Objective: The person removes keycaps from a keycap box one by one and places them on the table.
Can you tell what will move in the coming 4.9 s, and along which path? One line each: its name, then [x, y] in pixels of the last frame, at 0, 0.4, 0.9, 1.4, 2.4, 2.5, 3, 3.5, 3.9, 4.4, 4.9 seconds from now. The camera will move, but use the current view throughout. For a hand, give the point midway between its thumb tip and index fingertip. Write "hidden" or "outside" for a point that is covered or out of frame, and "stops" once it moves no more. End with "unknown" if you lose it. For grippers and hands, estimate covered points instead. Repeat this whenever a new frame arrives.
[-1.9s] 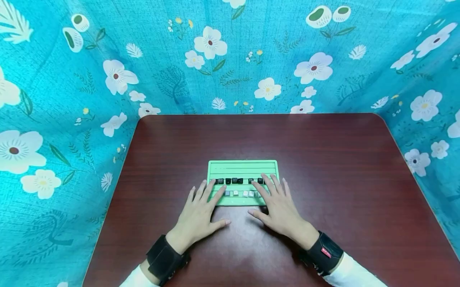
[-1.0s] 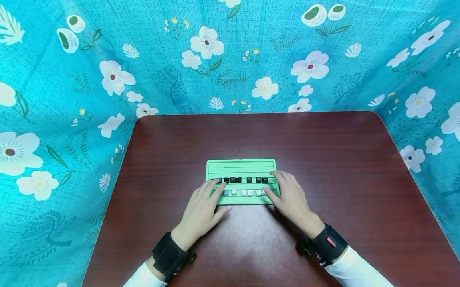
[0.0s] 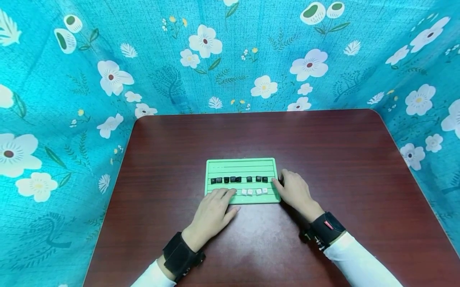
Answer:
left hand: [231, 198] [233, 199] [236, 199] [239, 198] [252, 194] [253, 193] [255, 192] [257, 190] stops

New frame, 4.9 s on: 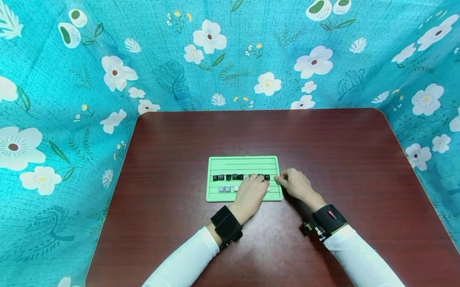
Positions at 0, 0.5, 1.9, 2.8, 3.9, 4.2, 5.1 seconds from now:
white keycap: [269, 189] [268, 190] [277, 198] [280, 214] [278, 216] [278, 216] hidden
left hand: [262, 187] [261, 186] [270, 198] [272, 213] [267, 213] [268, 214] [273, 209]

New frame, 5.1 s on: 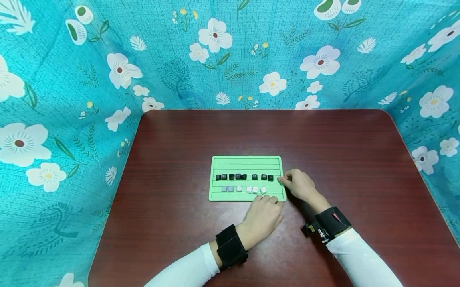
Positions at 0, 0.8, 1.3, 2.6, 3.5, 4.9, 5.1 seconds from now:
left hand: [276, 210] [271, 202] [268, 193] [260, 185] stops

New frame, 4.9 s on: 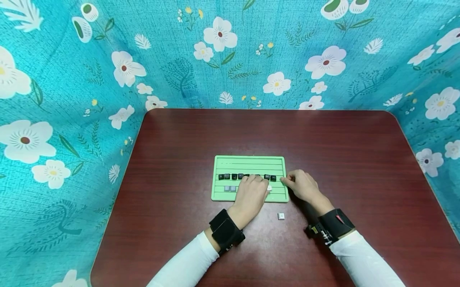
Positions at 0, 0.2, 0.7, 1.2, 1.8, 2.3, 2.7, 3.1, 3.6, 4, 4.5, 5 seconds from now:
white keycap: [270, 188] [269, 188] [270, 190] [271, 193] [272, 198] [272, 203] [272, 207] [272, 211] [272, 212] stops
left hand: [263, 186] [263, 188] [264, 191] [264, 193] [265, 199] [265, 204] [265, 208] [265, 211] [265, 213] [265, 215] [264, 215] [268, 210]

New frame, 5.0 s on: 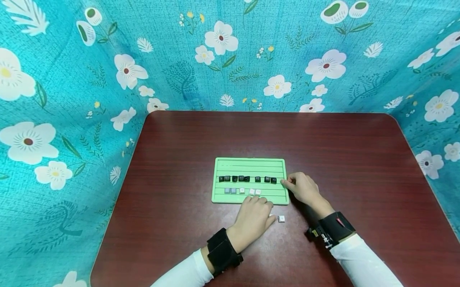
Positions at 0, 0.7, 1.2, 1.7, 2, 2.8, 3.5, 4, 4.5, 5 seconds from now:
white keycap: [258, 192] [258, 192] [258, 192] hidden hidden hidden hidden hidden hidden [264, 207]
left hand: [268, 213] [259, 194] [255, 189] [256, 191] [256, 192] [253, 191] [257, 194] [256, 195] [257, 200] [259, 206]

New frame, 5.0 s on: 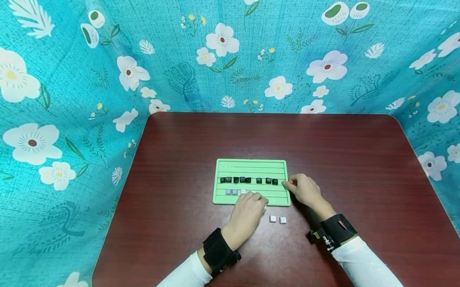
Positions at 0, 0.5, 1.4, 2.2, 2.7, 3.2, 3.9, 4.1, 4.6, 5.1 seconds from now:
white keycap: [265, 208] [265, 212] [268, 220] stops
left hand: [260, 207] [260, 211] [261, 218] [261, 219] [262, 220] [262, 212] [259, 204] [257, 202] [252, 195] [252, 192]

